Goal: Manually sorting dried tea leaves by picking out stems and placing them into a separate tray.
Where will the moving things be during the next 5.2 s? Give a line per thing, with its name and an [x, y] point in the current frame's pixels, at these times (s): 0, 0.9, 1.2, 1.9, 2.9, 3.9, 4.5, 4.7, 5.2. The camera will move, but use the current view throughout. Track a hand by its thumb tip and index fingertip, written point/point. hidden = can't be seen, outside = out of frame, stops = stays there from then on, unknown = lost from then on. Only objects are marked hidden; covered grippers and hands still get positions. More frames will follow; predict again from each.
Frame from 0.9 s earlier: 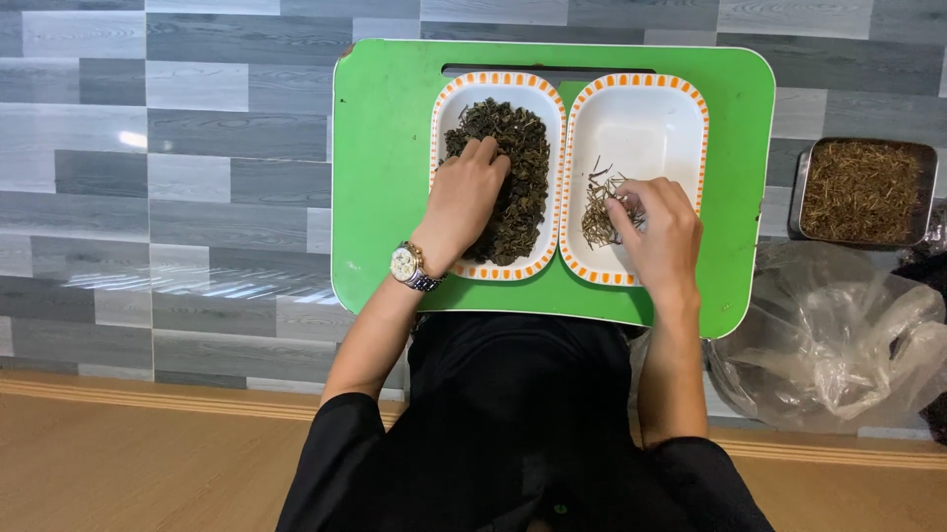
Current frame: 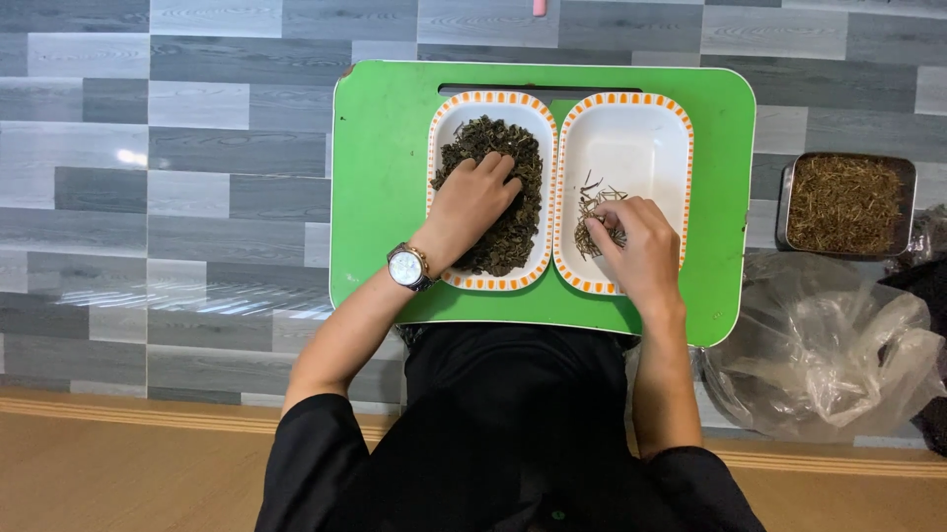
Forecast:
small dried tea stem: hidden hidden hidden hidden [523, 237] [621, 215] hidden hidden hidden
left hand: [491, 189]/[506, 186] [491, 194]/[497, 189] [492, 195]/[499, 188] [487, 191]/[493, 185] [524, 244]/[521, 238] [505, 242]/[499, 240] [504, 240]/[493, 234] stops
right hand: [589, 220]/[599, 215] [584, 223]/[592, 218] [583, 223]/[591, 218] [580, 223]/[589, 217] [525, 239]/[528, 239] [619, 220]/[626, 215] [538, 161]/[540, 159] [536, 156]/[538, 159] [532, 163]/[534, 159]

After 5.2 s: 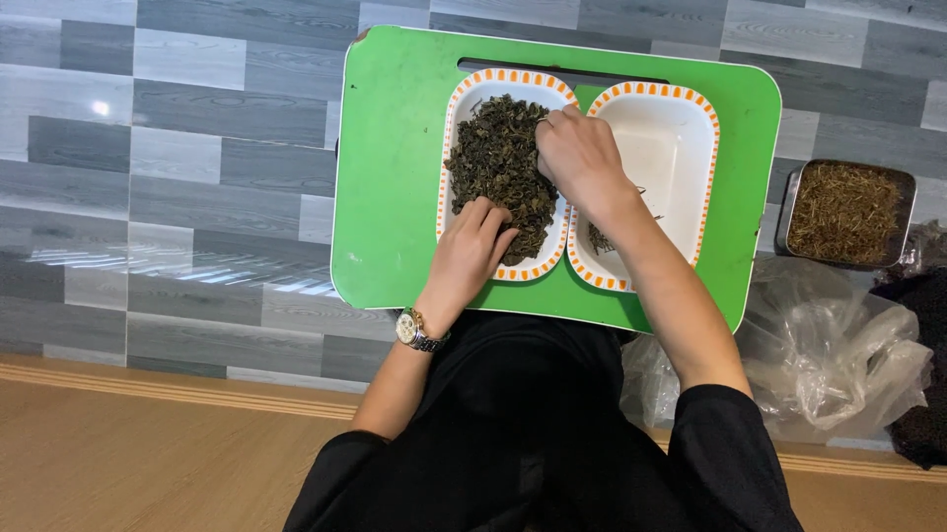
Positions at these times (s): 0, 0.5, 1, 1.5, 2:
right hand: [550, 151]/[552, 147] [544, 149]/[547, 151] [571, 151]/[561, 158] [544, 149]/[549, 144] [547, 146]/[552, 149]

